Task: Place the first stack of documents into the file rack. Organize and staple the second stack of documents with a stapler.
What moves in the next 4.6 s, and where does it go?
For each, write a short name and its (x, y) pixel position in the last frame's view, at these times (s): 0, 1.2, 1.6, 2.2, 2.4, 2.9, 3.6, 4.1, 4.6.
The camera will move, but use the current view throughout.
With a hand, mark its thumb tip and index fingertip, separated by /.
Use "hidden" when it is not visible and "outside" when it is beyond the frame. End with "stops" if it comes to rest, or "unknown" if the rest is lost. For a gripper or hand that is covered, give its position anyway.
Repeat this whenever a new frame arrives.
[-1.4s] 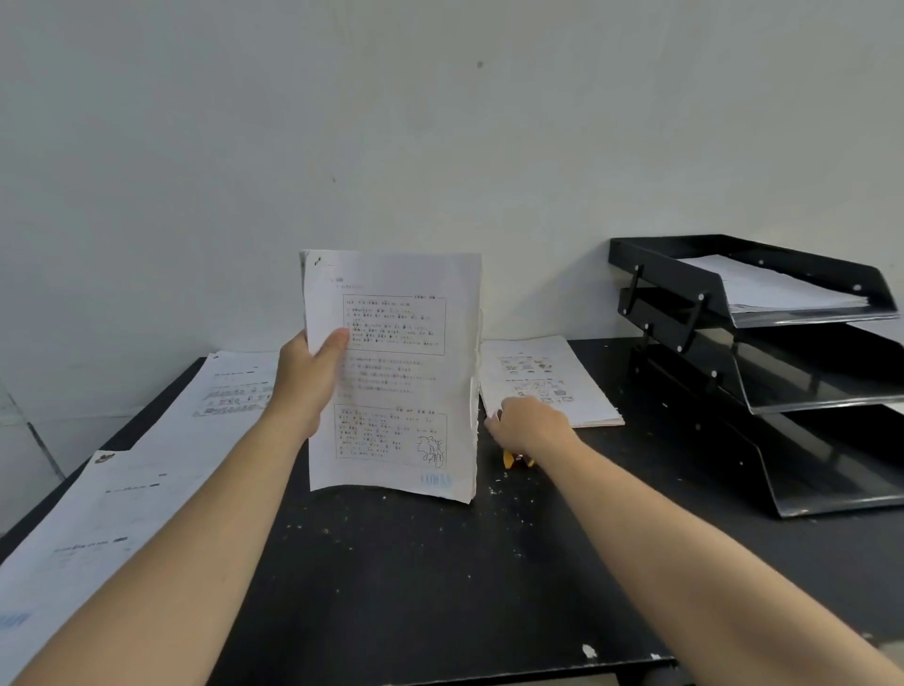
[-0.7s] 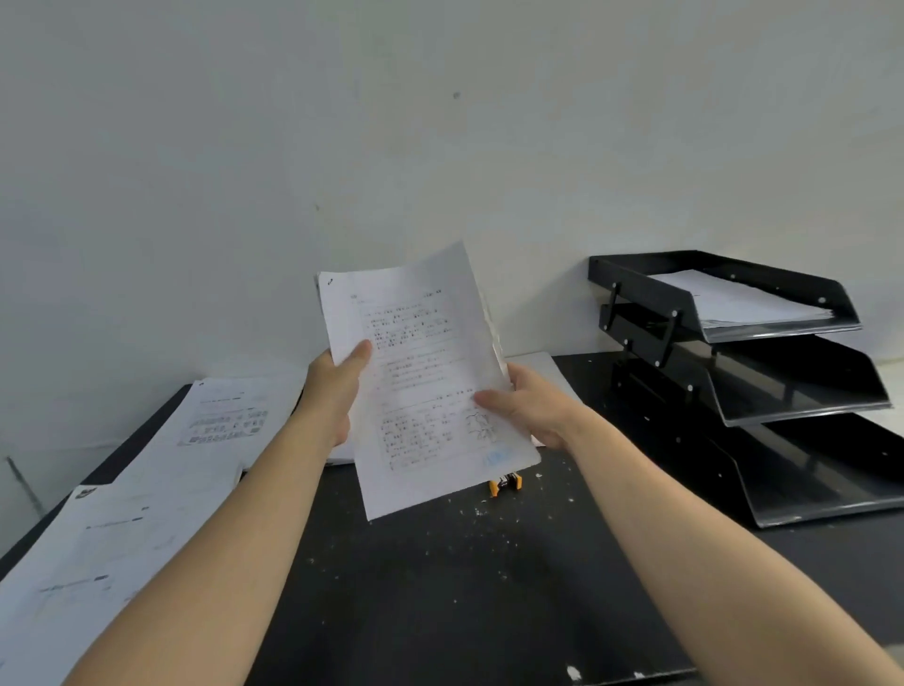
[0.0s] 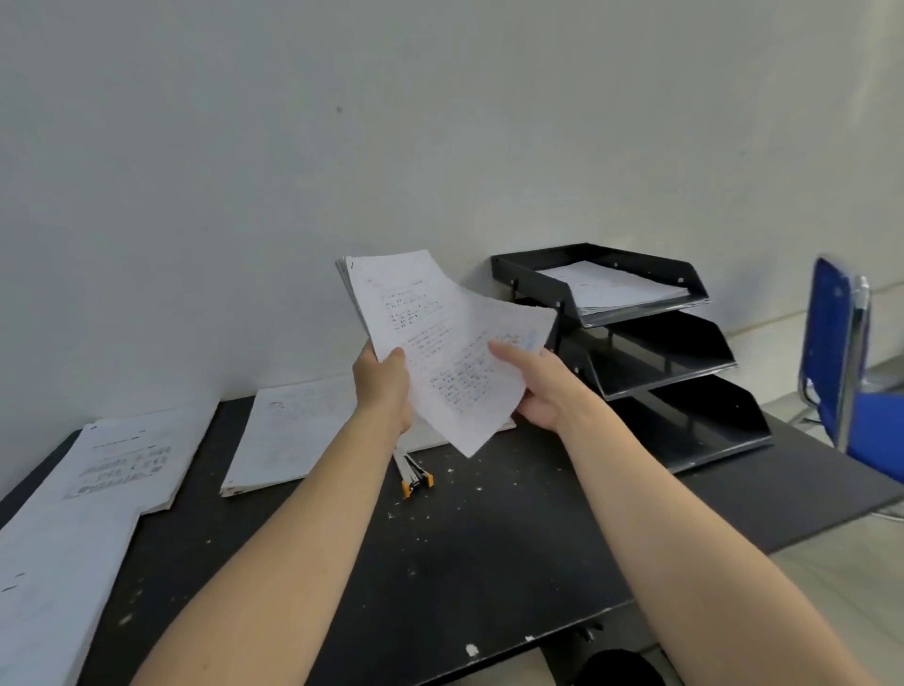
paper stack with boxed text and blue stamp: (445, 349) (785, 359) (773, 393) (717, 374) (712, 360) (670, 342) (484, 363) stops
paper stack with printed tables and brown corner logo: (49, 601) (49, 601) (49, 601) (49, 601) (49, 601) (49, 601) (49, 601) (49, 601) outside
left hand: (398, 352)/(402, 332) (587, 344)/(584, 348) (593, 362)/(583, 361) (581, 367)/(582, 364) (581, 374)/(581, 368) (543, 383)/(543, 374) (426, 379)/(430, 372) (73, 493)/(80, 485) outside
right hand: (490, 346)/(485, 340) (776, 381)/(791, 380) (803, 416)/(810, 412) (715, 400)/(719, 385) (695, 388)/(711, 373) (667, 365)/(674, 356) (484, 332)/(490, 336) (153, 496)/(179, 486) (100, 579)/(119, 569)

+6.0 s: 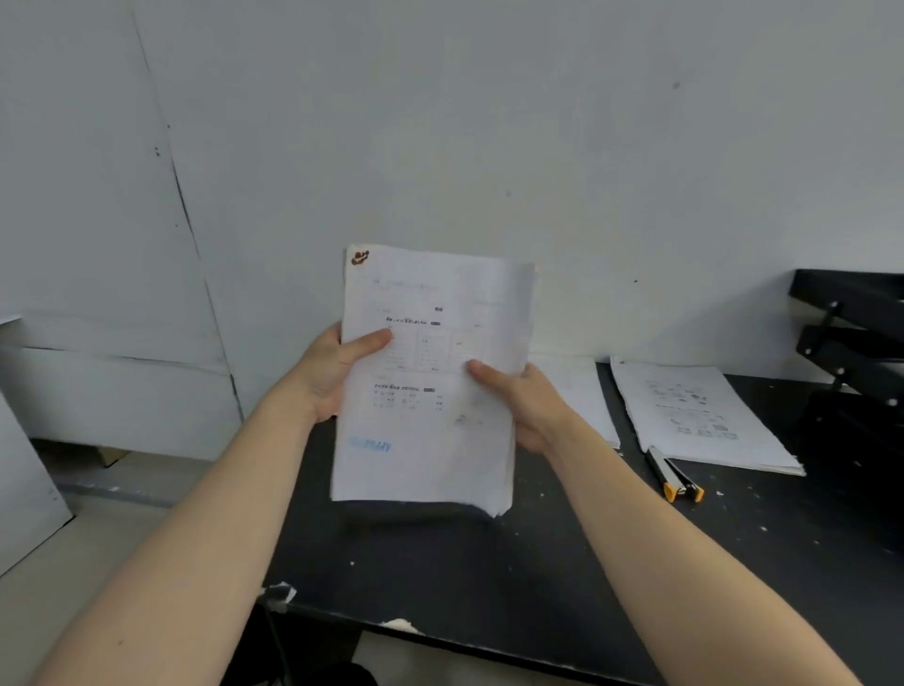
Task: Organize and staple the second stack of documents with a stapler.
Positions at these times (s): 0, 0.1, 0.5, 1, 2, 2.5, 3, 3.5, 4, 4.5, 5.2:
paper stack with printed tables and brown corner logo: (431, 379) (481, 356) (573, 370) (577, 369) (582, 374) (587, 371) (591, 371) (566, 368) (561, 371) (566, 368) (572, 368)
left hand: (402, 342)/(395, 329) (445, 326)/(442, 318) (519, 352)/(517, 337) (519, 343)/(519, 331) (512, 309)/(524, 310) (514, 304)/(521, 310) (513, 307)/(522, 307) (520, 393)/(517, 375) (512, 415)/(512, 400) (505, 357)/(507, 348) (505, 341)/(510, 330)
right hand: (469, 370)/(464, 365) (513, 350)/(507, 346) (593, 374)/(584, 366) (602, 366)/(596, 359) (468, 277)/(490, 233) (539, 275)/(568, 235) (598, 294)/(677, 228) (578, 407)/(572, 392) (575, 425)/(572, 409) (574, 421)/(570, 406) (655, 481)/(675, 475)

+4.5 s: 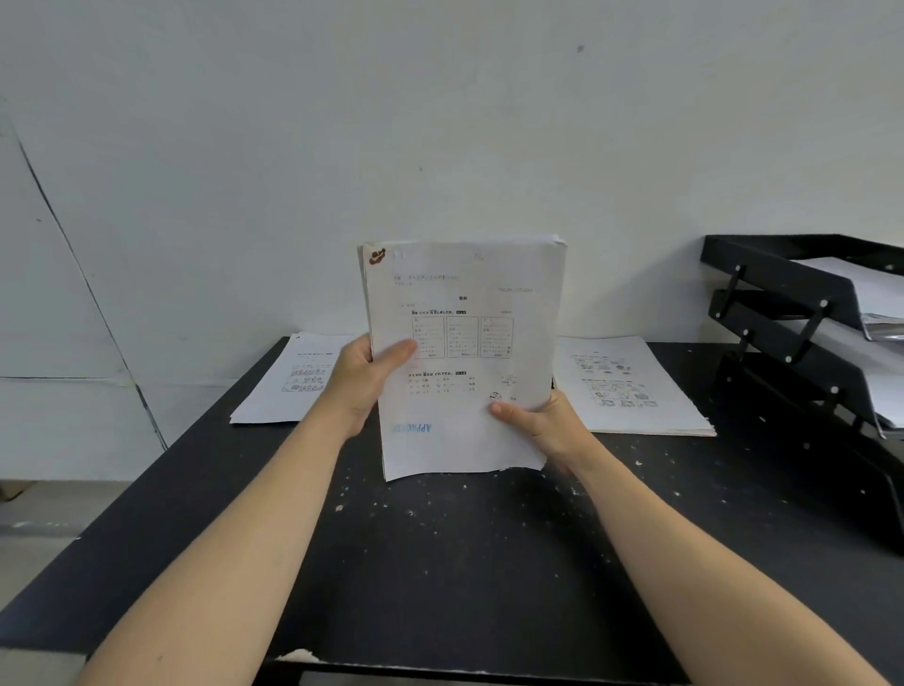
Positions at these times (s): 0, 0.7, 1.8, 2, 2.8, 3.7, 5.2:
paper stack with printed tables and brown corner logo: (463, 356) (461, 359) (462, 366) (459, 368) (453, 369) stops
metal stapler with orange tips: hidden (601, 457) (388, 150) (345, 166) (323, 206) hidden (326, 223)
left hand: (412, 347)/(415, 336) (411, 330)/(416, 317) (411, 330)/(417, 322) (410, 329)/(417, 324) (406, 328)/(415, 323) (393, 313)/(414, 317) (391, 313)/(411, 319)
right hand: (490, 408)/(489, 391) (576, 459)/(595, 450) (408, 121)/(417, 172) (377, 130)/(406, 181) (392, 132)/(395, 187) (382, 145)/(394, 197) (411, 156)/(401, 206)

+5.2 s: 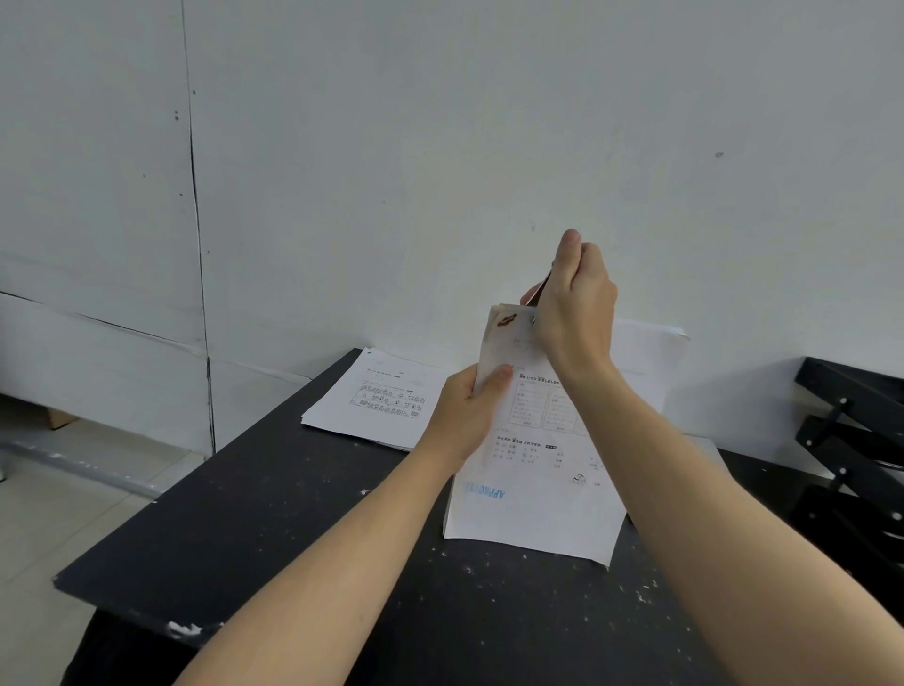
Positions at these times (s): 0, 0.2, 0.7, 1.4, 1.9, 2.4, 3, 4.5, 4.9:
metal stapler with orange tips: (538, 293) (532, 293) (561, 262) (574, 274) (584, 282) (708, 370) (631, 542) stops
left hand: (505, 366)/(520, 376) (507, 366)/(523, 376) (507, 369)/(524, 380) (509, 371)/(527, 384) (509, 371)/(524, 382) (490, 364)/(507, 371) (498, 368)/(514, 369) (511, 324)/(511, 332) (506, 328)/(505, 332)
right hand: (578, 232)/(552, 274) (563, 230)/(544, 278) (548, 239)/(537, 275) (553, 246)/(547, 294) (640, 227)/(594, 261) (751, 325)/(719, 342) (611, 498)/(618, 504) (591, 436)/(579, 419) (590, 434)/(577, 418)

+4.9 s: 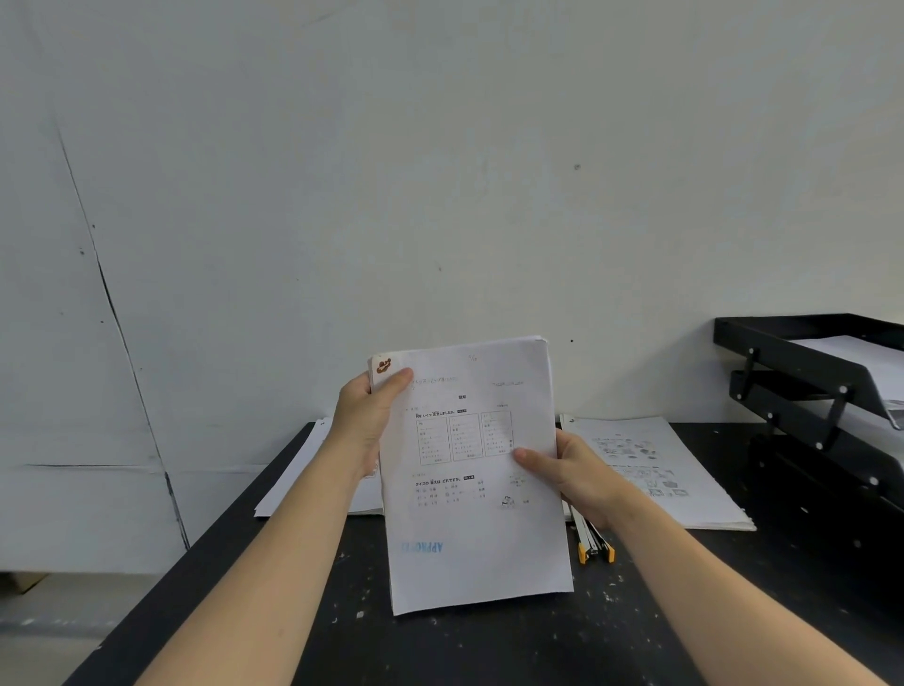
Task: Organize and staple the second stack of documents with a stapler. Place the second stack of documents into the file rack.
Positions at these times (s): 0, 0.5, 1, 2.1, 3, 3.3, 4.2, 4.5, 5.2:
paper stack with printed tables and brown corner logo: (472, 474) (476, 467) (540, 437) (731, 463) outside outside outside outside outside
left hand: (409, 374)/(413, 377) (422, 435)/(429, 433) (504, 433)/(506, 423) (702, 479)/(694, 463) outside outside (880, 563)/(859, 546) (826, 551)/(813, 535) (599, 449)/(588, 440)
right hand: (514, 451)/(504, 438) (520, 446)/(509, 432) (600, 437)/(595, 419) (832, 515)/(828, 498) outside outside outside outside (663, 447)/(674, 463)

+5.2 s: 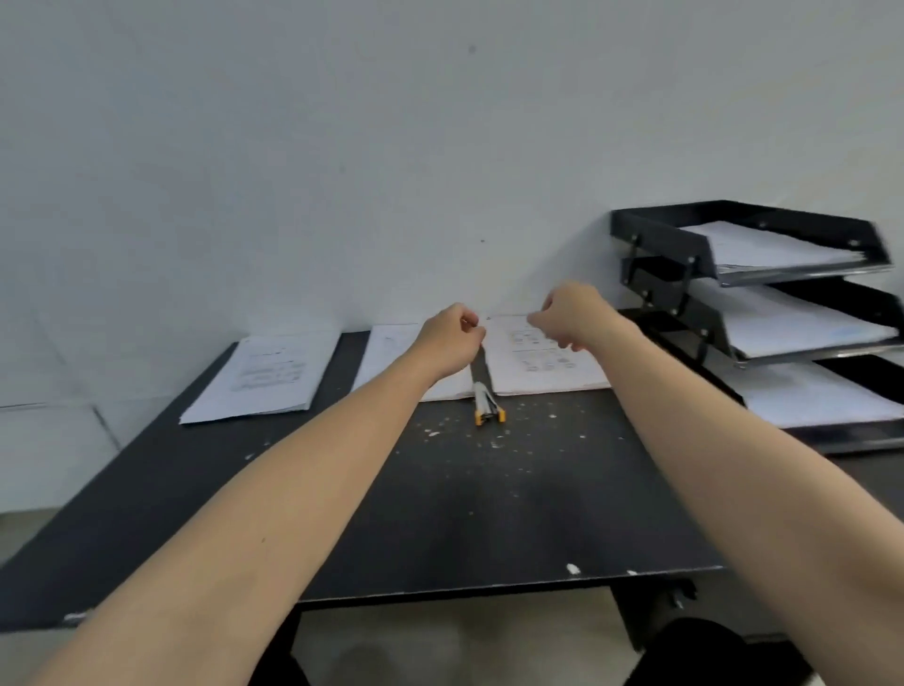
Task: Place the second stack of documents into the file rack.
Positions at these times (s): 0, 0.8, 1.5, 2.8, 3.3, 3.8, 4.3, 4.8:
paper stack with picture grids: (540, 356) (540, 357) (551, 348) (381, 335) (383, 344) (372, 344) (370, 341) (379, 341)
left hand: (481, 324)/(477, 320) (511, 337)/(482, 327) (520, 311)/(512, 303) (348, 325)/(347, 316) (340, 301)/(342, 293) (345, 301)/(344, 294) (337, 291)/(346, 287) (335, 289)/(345, 287)
right hand: (538, 318)/(549, 333) (552, 342)/(591, 335) (555, 338)/(595, 333) (422, 339)/(417, 336) (420, 305)/(443, 283) (274, 260)/(293, 216) (279, 254)/(305, 214) (354, 260)/(374, 224)

